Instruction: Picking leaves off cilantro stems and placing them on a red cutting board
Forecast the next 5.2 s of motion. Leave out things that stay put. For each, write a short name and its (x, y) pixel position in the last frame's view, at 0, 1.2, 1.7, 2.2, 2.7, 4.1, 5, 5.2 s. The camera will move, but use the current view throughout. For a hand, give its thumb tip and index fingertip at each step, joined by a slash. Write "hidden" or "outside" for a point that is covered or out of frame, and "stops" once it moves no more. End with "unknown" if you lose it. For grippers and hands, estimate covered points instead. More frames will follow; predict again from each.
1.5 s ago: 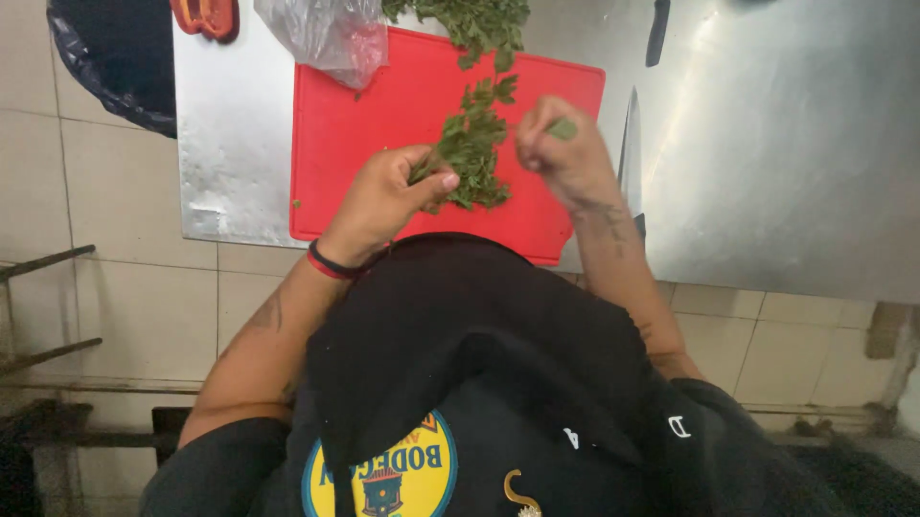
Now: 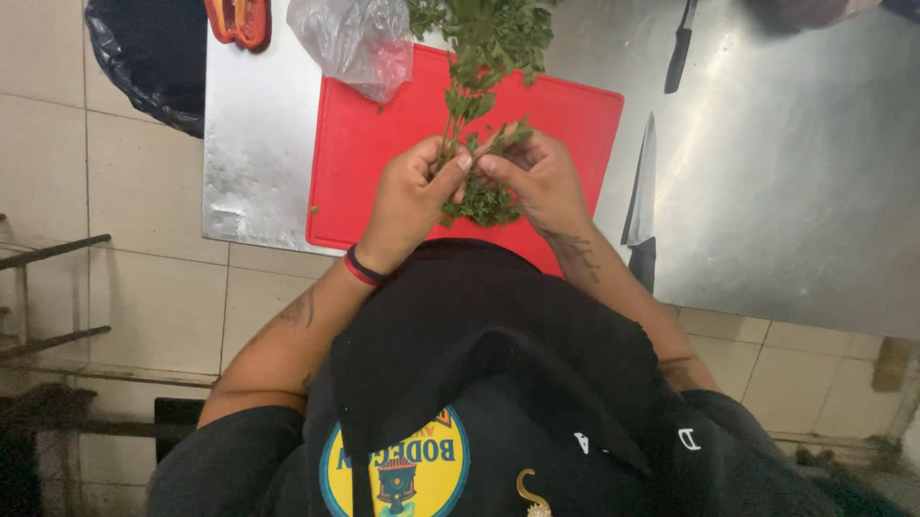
cilantro sprig: (459, 115) (466, 126) (474, 130) (483, 134) (483, 130) (470, 130) (440, 142) (456, 169)
left hand: (466, 157)/(471, 161) (478, 183)/(474, 182) (479, 194)/(474, 189) (460, 152)/(479, 169) (473, 167)/(474, 170) (462, 172)/(465, 176) (436, 179)/(438, 192) (450, 187)/(449, 200)
right hand: (480, 160)/(483, 148) (506, 167)/(512, 165) (499, 163)/(491, 154) (477, 164)/(481, 152) (478, 165)/(484, 141) (508, 156)/(499, 137) (508, 182)/(508, 149) (517, 151)/(525, 98)

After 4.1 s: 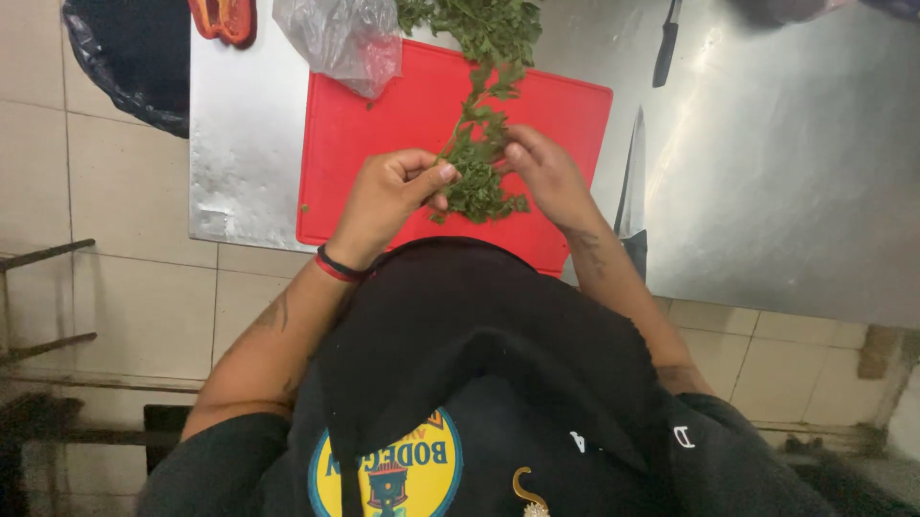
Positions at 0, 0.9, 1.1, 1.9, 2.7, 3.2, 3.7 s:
cilantro sprig: (460, 129) (430, 141) (447, 168) (470, 161) (456, 164) (327, 178) (39, 121)
left hand: (454, 171)/(456, 175) (428, 179)/(429, 191) (441, 186)/(440, 199) (471, 174)/(468, 184) (447, 171)/(448, 175) (446, 188)/(435, 191) (147, 42)/(143, 59)
right hand: (499, 154)/(489, 136) (499, 180)/(498, 148) (507, 150)/(515, 96) (484, 132)/(494, 134) (499, 143)/(502, 124) (477, 186)/(483, 185) (540, 179)/(541, 161)

